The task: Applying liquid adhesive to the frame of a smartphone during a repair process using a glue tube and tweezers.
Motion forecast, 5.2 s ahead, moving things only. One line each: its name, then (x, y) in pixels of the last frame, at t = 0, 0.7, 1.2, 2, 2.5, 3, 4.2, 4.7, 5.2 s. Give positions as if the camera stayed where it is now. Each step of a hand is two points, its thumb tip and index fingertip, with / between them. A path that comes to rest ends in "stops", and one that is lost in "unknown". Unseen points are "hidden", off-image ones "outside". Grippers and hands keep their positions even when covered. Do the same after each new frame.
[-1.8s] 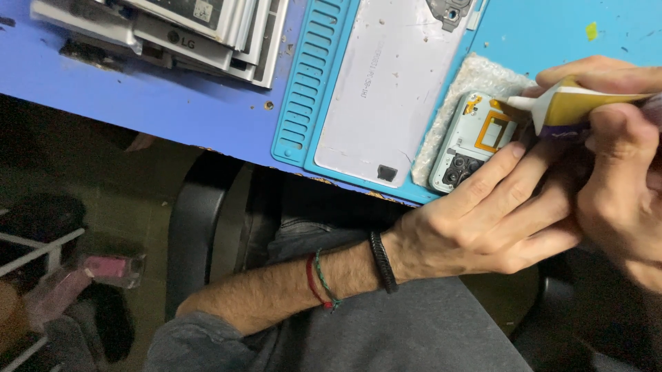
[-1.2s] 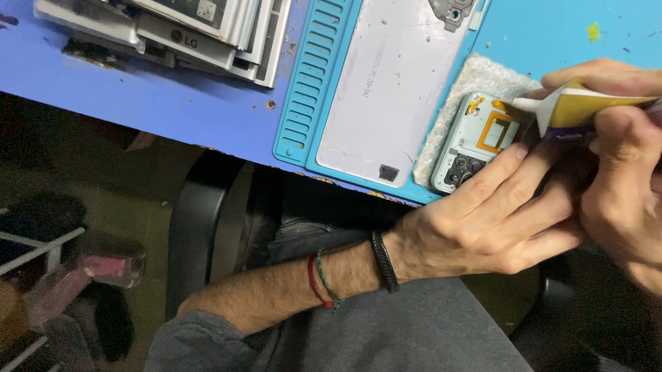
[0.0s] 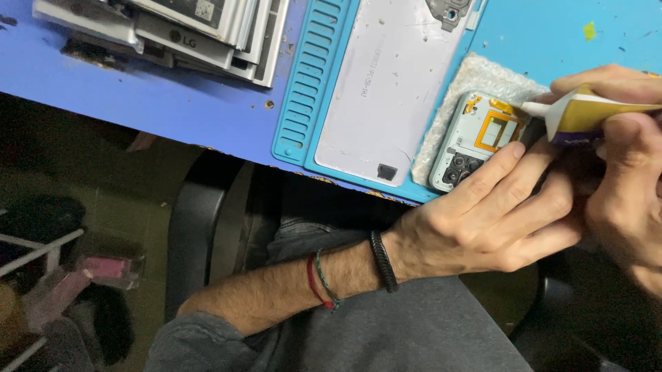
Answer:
yellow and purple glue tube: (588, 115) (590, 117) (599, 122) (605, 126) (610, 127) (614, 129) (623, 135) (630, 136) (634, 138)
left hand: (566, 210)/(567, 200) (565, 214)/(566, 198) (578, 217)/(592, 186) (572, 218)/(587, 182) (569, 221)/(593, 186) (574, 217)/(594, 183) (579, 223)/(597, 183) (583, 221)/(602, 181) (582, 224)/(608, 182)
right hand: (627, 117)/(547, 110) (634, 125)/(551, 109) (643, 126)/(553, 115) (643, 124)/(559, 119) (651, 121)/(568, 110) outside/(580, 115) outside/(604, 118) outside/(586, 121) outside/(585, 125)

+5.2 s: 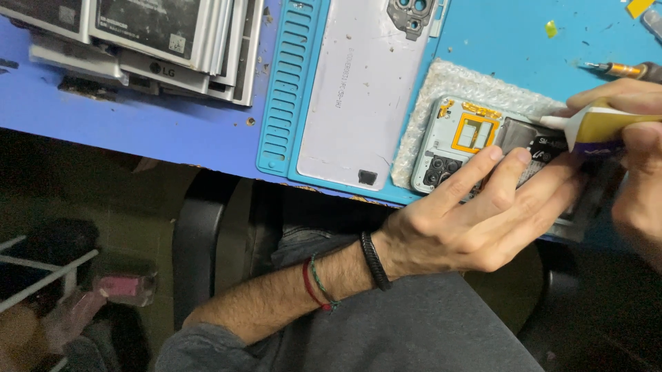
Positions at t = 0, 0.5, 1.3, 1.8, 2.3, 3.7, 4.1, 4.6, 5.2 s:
yellow and purple glue tube: (605, 129) (609, 130) (617, 133) (622, 134) (626, 136) (635, 139) (638, 142) (649, 143) (654, 146)
right hand: (642, 123)/(561, 119) (653, 123)/(578, 114) outside/(596, 124) (660, 136)/(598, 121) outside/(598, 120) outside/(609, 124) outside/(616, 128) outside/(658, 124) outside

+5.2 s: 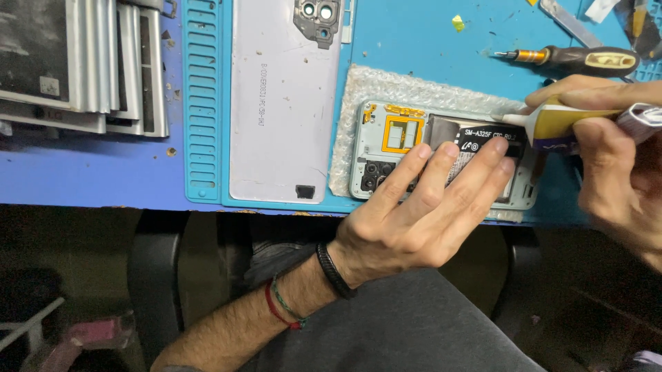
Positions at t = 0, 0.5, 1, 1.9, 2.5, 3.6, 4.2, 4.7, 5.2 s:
yellow and purple glue tube: (567, 124) (571, 125) (576, 127) (583, 127) (619, 124) (590, 131) (598, 133) (603, 134) (607, 134)
right hand: (593, 117)/(575, 103) (596, 117)/(584, 103) (603, 115)/(584, 103) (608, 115)/(580, 109) (656, 112)/(576, 106) (613, 118)/(558, 120) (619, 122)/(553, 120) (623, 120)/(558, 119) (632, 121)/(567, 116)

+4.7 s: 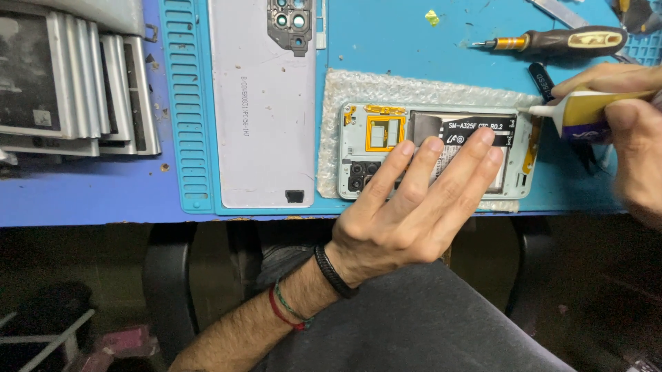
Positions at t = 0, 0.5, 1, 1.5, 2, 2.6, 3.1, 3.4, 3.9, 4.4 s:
yellow and purple glue tube: (597, 115) (601, 115) (607, 116) (611, 116) (618, 114) (618, 117) (619, 122) (620, 121) (618, 128) (618, 130)
right hand: (614, 99)/(552, 103) (623, 100)/(561, 98) (629, 105)/(567, 97) (637, 107)/(578, 97) (649, 94)/(582, 99) (645, 102)/(582, 99) (648, 111)/(585, 102) (645, 109)/(586, 101) (644, 123)/(594, 105) (649, 126)/(595, 106)

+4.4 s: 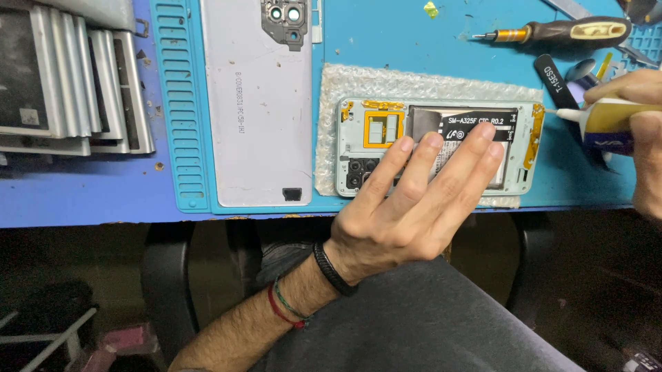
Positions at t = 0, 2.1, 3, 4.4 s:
yellow and purple glue tube: (619, 124) (614, 135) (613, 144) (608, 152)
right hand: (650, 120)/(595, 100) (642, 133)/(599, 105) (638, 138)/(594, 113) (637, 144)/(589, 125)

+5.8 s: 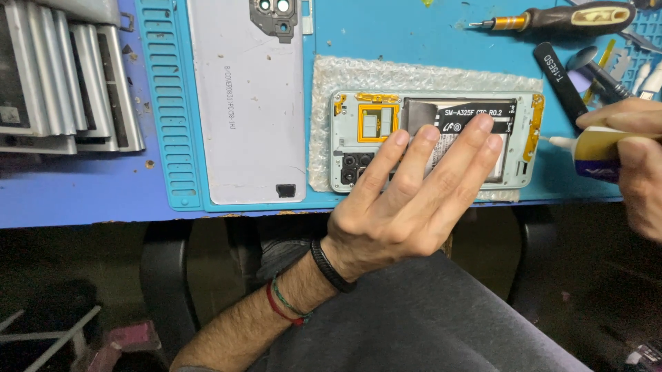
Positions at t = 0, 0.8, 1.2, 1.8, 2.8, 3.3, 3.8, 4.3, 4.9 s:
yellow and purple glue tube: (609, 153) (606, 158) (604, 163) (607, 166) (606, 171) (604, 174) (601, 177) (604, 179) (600, 185)
right hand: (634, 140)/(607, 122) (629, 149)/(607, 130) (625, 153)/(604, 134) (632, 162)/(611, 137) (633, 164)/(610, 142) (630, 168)/(607, 147) (628, 171)/(604, 151) (627, 170)/(602, 157) (625, 181)/(604, 160)

